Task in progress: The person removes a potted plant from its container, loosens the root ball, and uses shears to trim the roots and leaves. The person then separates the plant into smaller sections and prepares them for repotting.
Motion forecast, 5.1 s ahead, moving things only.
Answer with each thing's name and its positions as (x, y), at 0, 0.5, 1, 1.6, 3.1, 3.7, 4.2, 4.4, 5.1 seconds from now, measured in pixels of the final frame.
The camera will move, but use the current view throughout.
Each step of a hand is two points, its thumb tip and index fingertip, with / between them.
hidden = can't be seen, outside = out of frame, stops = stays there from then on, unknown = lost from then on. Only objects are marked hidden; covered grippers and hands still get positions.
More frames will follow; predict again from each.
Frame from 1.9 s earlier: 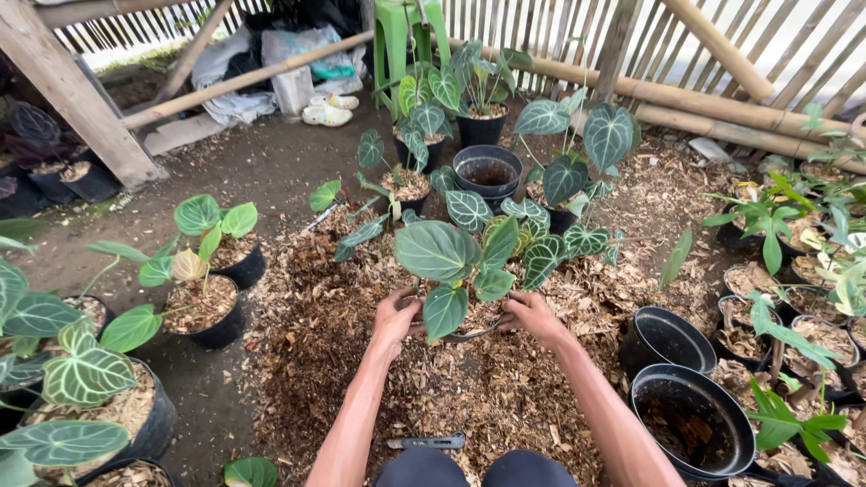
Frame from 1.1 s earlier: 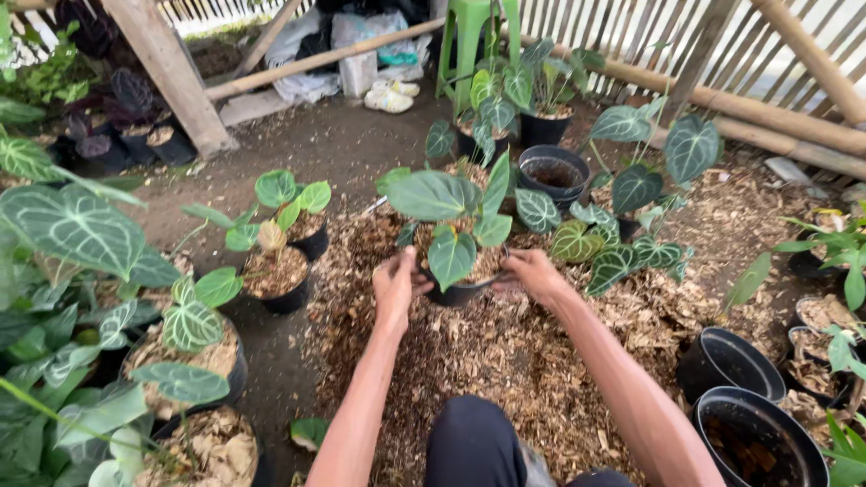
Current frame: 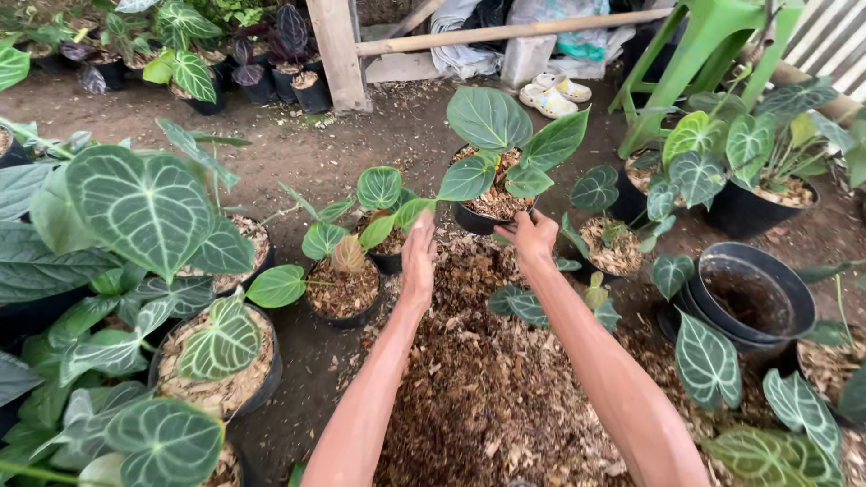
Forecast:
green-leaved anthurium in a black pot: (494, 189) (460, 181) (436, 190) (422, 191) stops
left hand: (418, 223)/(424, 209) (423, 210)/(425, 199) (423, 209)/(423, 201) (409, 215)/(407, 210) (433, 271)/(436, 257) (451, 278)/(454, 265) (468, 245)/(472, 236) (478, 245)/(472, 237) (473, 241)/(461, 246)
right hand: (518, 215)/(512, 214) (473, 205)/(482, 203) (441, 211)/(451, 211) (429, 210)/(441, 215) (437, 288)/(442, 274) (474, 304)/(474, 266) (496, 245)/(498, 255) (486, 243)/(482, 252) (491, 250)/(484, 239)

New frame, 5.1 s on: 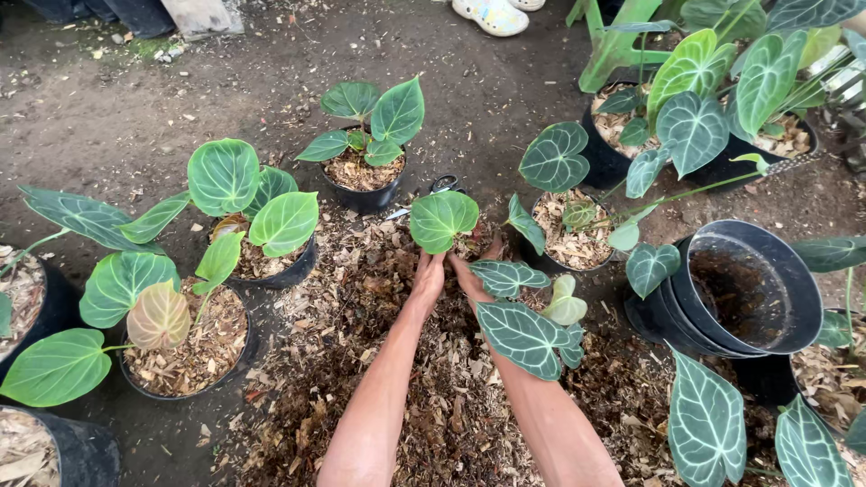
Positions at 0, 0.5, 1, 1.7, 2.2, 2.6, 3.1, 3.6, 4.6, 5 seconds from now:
small anthurium with a bare root ball: (457, 246) (432, 264) (398, 298) (354, 336) (320, 422) (303, 477) outside outside outside (329, 483)
left hand: (439, 244)/(424, 240) (404, 257)/(394, 243) (345, 296)/(351, 284) (334, 345)/(317, 318) (266, 415)/(299, 370) (281, 447)/(259, 398) outside/(253, 397) outside/(261, 423) outside/(281, 412) (277, 486)/(253, 406)
right hand: (464, 248)/(457, 230) (418, 263)/(478, 230) (383, 308)/(443, 252) (356, 336)/(425, 249) (389, 409)/(422, 347) outside/(384, 407) (349, 481)/(392, 398) (365, 445)/(407, 388) (376, 423)/(414, 371) (409, 412)/(410, 385)

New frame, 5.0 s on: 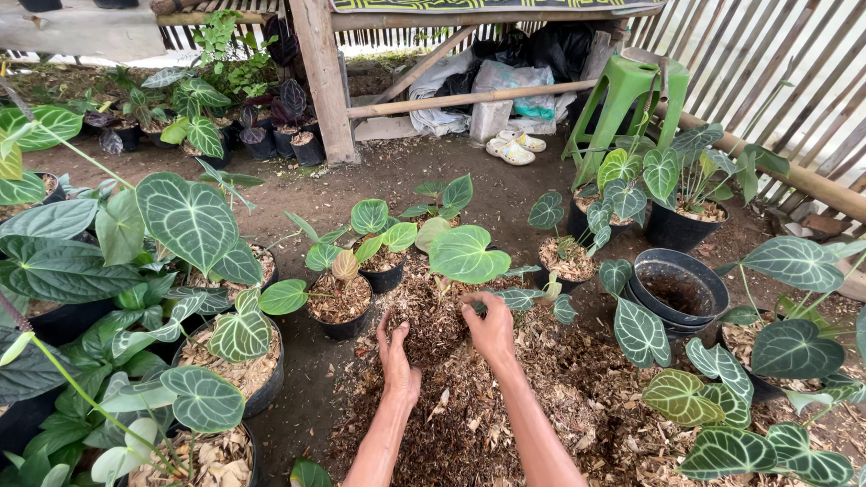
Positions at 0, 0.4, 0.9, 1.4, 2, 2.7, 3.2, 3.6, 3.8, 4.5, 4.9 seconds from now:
left hand: (409, 327)/(388, 311) (422, 330)/(392, 310) (425, 330)/(397, 310) (402, 328)/(389, 326) (411, 329)/(397, 317) (411, 330)/(398, 314) (407, 328)/(390, 318) (409, 332)/(387, 331) stops
right hand: (468, 309)/(467, 302) (457, 317)/(443, 304) (422, 331)/(447, 298) (431, 328)/(437, 310) (431, 328)/(438, 313) (423, 339)/(438, 316) (420, 344)/(435, 322) (426, 330)/(438, 318) (420, 333)/(442, 305) (424, 338)/(435, 306) (420, 341)/(434, 303)

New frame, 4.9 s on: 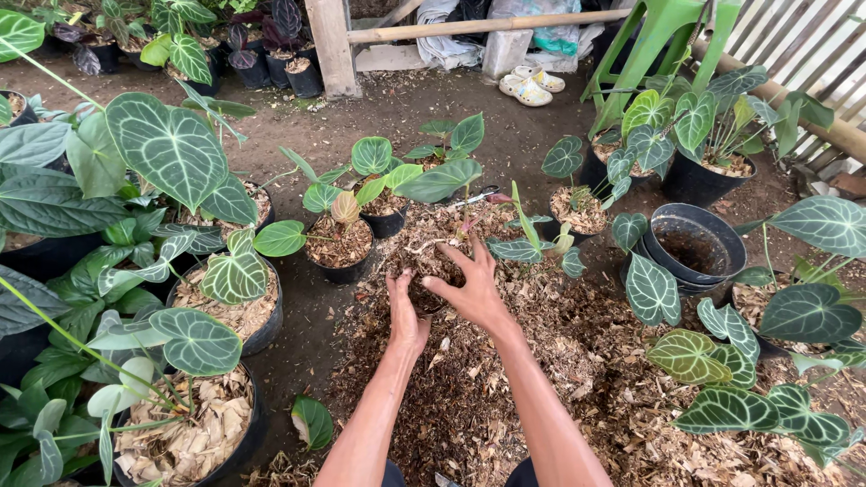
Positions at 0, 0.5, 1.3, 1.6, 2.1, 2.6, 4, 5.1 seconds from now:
left hand: (408, 273)/(386, 275) (402, 277)/(384, 276) (389, 278)/(386, 285) (388, 278)/(397, 276) (388, 278)/(390, 277) (389, 281)/(397, 277) (394, 267)/(408, 267) (417, 273)/(387, 284)
right hand: (426, 285)/(443, 247) (423, 278)/(440, 247) (417, 282)/(436, 247) (410, 282)/(430, 255) (417, 274)/(436, 241) (409, 277)/(422, 247) (412, 292)/(436, 254) (423, 279)/(450, 240)

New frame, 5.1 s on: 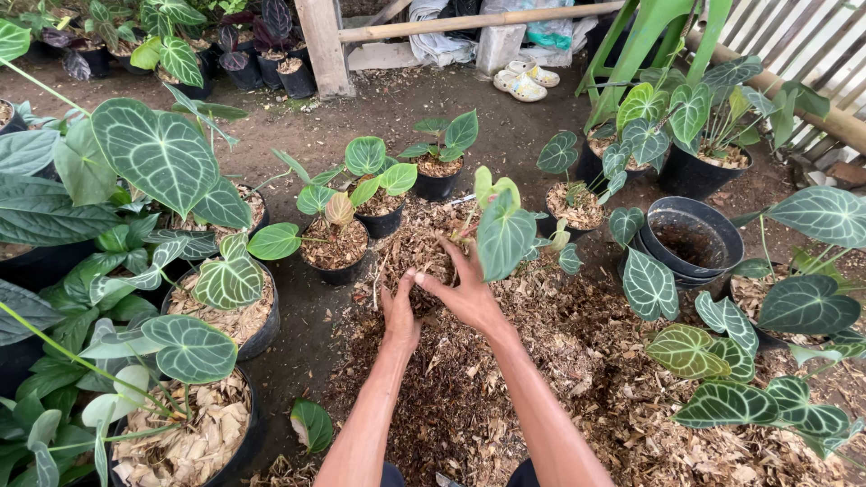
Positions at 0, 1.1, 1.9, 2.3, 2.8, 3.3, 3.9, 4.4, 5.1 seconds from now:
small anthurium with a bare root ball: (421, 260) (422, 261) (441, 258) (432, 270) (422, 268) (421, 263) stops
left hand: (412, 271)/(382, 283) (411, 278)/(377, 291) (389, 266)/(416, 261) (402, 272)/(390, 271) (405, 273)/(380, 267) (405, 274)/(380, 267) (398, 273)/(379, 268) stops
right hand: (417, 277)/(444, 238) (417, 279)/(445, 258) (443, 286)/(461, 248) (424, 296)/(438, 261) (422, 294)/(437, 255) (417, 283)/(435, 247) (417, 277)/(433, 250) (415, 278)/(435, 252) (409, 283)/(426, 255)

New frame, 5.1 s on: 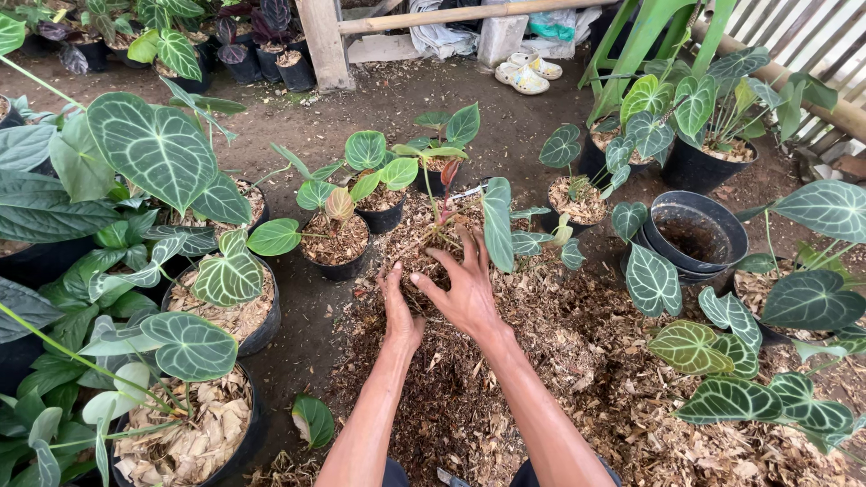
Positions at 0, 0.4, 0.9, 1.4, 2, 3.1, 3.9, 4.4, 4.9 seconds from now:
small anthurium with a bare root ball: (422, 253) (420, 252) (424, 254) (423, 249) (437, 261) (422, 246) stops
left hand: (397, 270)/(388, 264) (398, 269)/(384, 264) (401, 267)/(381, 262) (415, 268)/(380, 257) (394, 260)/(403, 258) (394, 263)/(385, 267) (381, 264)/(389, 265) (386, 268)/(389, 268) (378, 270)/(392, 272)
right hand: (415, 279)/(431, 251) (415, 282)/(428, 259) (414, 290)/(435, 260) (428, 268)/(440, 248) (464, 247)/(451, 261) (416, 266)/(421, 243) (405, 280)/(426, 254) (404, 272)/(428, 244) (399, 273)/(425, 248)

